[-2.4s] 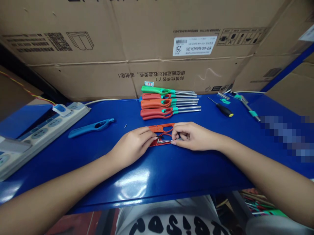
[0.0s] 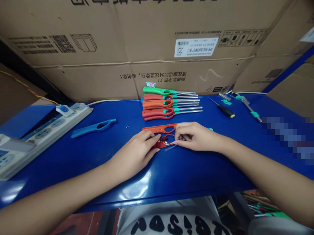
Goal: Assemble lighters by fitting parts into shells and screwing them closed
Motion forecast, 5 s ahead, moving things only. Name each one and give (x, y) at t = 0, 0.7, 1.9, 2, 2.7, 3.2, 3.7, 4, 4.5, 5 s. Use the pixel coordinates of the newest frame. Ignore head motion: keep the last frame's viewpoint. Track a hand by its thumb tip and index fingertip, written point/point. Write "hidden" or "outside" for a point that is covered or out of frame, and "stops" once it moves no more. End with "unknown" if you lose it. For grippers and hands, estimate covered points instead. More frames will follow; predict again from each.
green plastic trigger: (227, 102) (227, 102) (227, 102) (227, 102) (227, 102) (225, 101) (213, 98) (192, 124) (173, 138) (168, 142)
left hand: (157, 148)/(163, 138) (162, 149)/(165, 142) (162, 150)/(168, 145) (162, 150)/(168, 144) (159, 149)/(167, 147) (157, 148)/(167, 145) (160, 150)/(165, 146) (162, 149)/(167, 145) (161, 149)/(168, 143) (161, 149)/(165, 143)
right hand: (174, 143)/(179, 144) (174, 146)/(171, 142) (177, 148)/(175, 143) (178, 148)/(176, 144) (178, 152)/(173, 148) (229, 101)/(225, 99) (217, 100)/(217, 101) (195, 128)/(198, 127) (182, 140)/(181, 141) (175, 144)/(176, 145)

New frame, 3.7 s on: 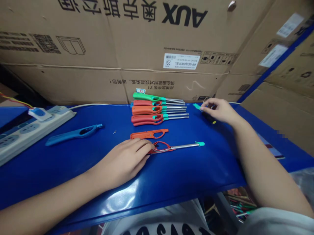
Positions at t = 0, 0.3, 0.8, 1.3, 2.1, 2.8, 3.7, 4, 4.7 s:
red lighter body with metal tube: (159, 148) (160, 148) (157, 149) (154, 151) (153, 153) (156, 150) (156, 151) (158, 150) (160, 148)
green plastic trigger: (197, 106) (179, 130) (161, 144) (156, 148) (155, 149) (158, 148) stops
left hand: (148, 156)/(154, 152) (150, 155)/(155, 151) (149, 155)/(156, 149) (149, 155)/(153, 149) (149, 155)/(156, 145) (149, 155)/(157, 148) (150, 153)/(151, 151) (148, 154)/(152, 149) (145, 155)/(162, 149)
right hand: (201, 108)/(201, 109) (182, 134)/(185, 133) (170, 146)/(169, 147) (164, 149)/(164, 151) (165, 152)/(165, 153) (162, 149)/(163, 152) (162, 150)/(161, 151) (193, 106)/(191, 107) (204, 108)/(204, 105)

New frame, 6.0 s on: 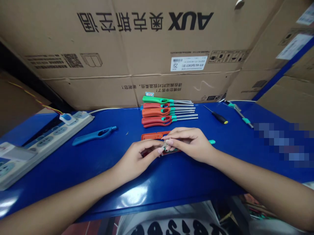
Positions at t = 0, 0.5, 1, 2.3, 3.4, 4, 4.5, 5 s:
red lighter body with metal tube: (169, 151) (169, 151) (162, 151) (165, 151) stops
clear gas tank: (164, 147) (157, 138) (153, 136) (156, 144) (159, 149) stops
left hand: (163, 151)/(169, 148) (157, 142)/(160, 142) (152, 137)/(155, 142) (157, 145)/(161, 143) (162, 152)/(164, 149) (163, 154)/(164, 152) (162, 150)/(163, 148) (163, 152)/(166, 149)
right hand: (168, 143)/(163, 143) (173, 129)/(169, 132) (172, 155)/(169, 153) (168, 144)/(167, 145) (165, 146)/(171, 147) (165, 148)/(172, 149) (164, 143)/(171, 145) (164, 144)/(171, 146)

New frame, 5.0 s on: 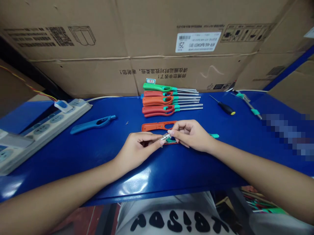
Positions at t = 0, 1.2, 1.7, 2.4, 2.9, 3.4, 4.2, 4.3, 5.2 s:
orange lighter shell half: (160, 126) (160, 126) (160, 126) (160, 126) (160, 126) (160, 126) (162, 126) (163, 126) (163, 138)
left hand: (164, 142)/(167, 139) (159, 145)/(163, 143) (160, 144)/(162, 141) (160, 143)/(162, 144) (158, 142)/(160, 140) (156, 136)/(159, 133) (151, 131)/(152, 130) (151, 131)/(152, 129) (157, 145)/(158, 137)
right hand: (166, 135)/(173, 137) (170, 139)/(168, 142) (170, 143)/(167, 144) (172, 144)/(165, 146) (178, 139)/(177, 141) (182, 138)/(179, 140) (178, 128)/(176, 127) (177, 128)/(177, 127) (174, 141)/(170, 132)

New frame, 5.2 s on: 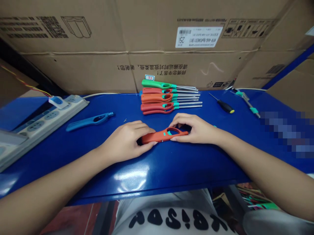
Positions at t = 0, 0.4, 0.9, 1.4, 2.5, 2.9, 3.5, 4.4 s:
green plastic collar: hidden hidden hidden hidden (209, 120) (213, 125) (213, 127) (213, 121)
left hand: (155, 143)/(156, 135) (156, 143)/(156, 136) (153, 143)/(156, 136) (156, 139)/(156, 134) (157, 139)/(156, 136) (158, 142)/(160, 126) (159, 145)/(163, 135) (159, 141)/(163, 130)
right hand: (172, 139)/(169, 130) (173, 140)/(169, 131) (175, 140)/(168, 131) (175, 136)/(172, 132) (171, 134)/(172, 129) (173, 138)/(166, 130) (169, 141)/(163, 136) (174, 134)/(172, 132)

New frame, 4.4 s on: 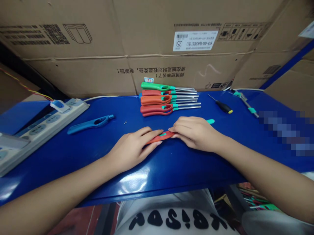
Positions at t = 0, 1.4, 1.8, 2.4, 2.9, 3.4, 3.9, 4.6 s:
red lighter body with metal tube: (163, 136) (156, 127) (161, 133) (159, 136) (162, 141) (167, 136) (171, 137) (167, 143)
orange lighter shell half: (161, 137) (154, 128) (159, 134) (156, 137) (160, 143) hidden hidden hidden
green plastic trigger: hidden hidden hidden (160, 137) (165, 136) (169, 136) (174, 136) hidden
black and yellow screwdriver: (223, 106) (223, 106) (223, 106) (223, 106) (223, 106) (223, 106) (221, 104) (135, 111)
green plastic collar: (210, 121) (191, 116) (175, 130) (175, 132) (175, 134) (184, 130) (188, 132) hidden
left hand: (159, 143)/(162, 132) (152, 133)/(154, 125) (156, 139)/(159, 132) (159, 141)/(157, 146) (158, 148)/(161, 139) (157, 143)/(160, 128) (155, 143)/(160, 132) (159, 151)/(168, 140)
right hand: (174, 135)/(172, 133) (191, 116)/(189, 117) (175, 131)/(172, 129) (177, 133)/(172, 131) (178, 135)/(173, 135) (183, 132)/(183, 131) (217, 108)/(224, 103) (140, 116)/(140, 112)

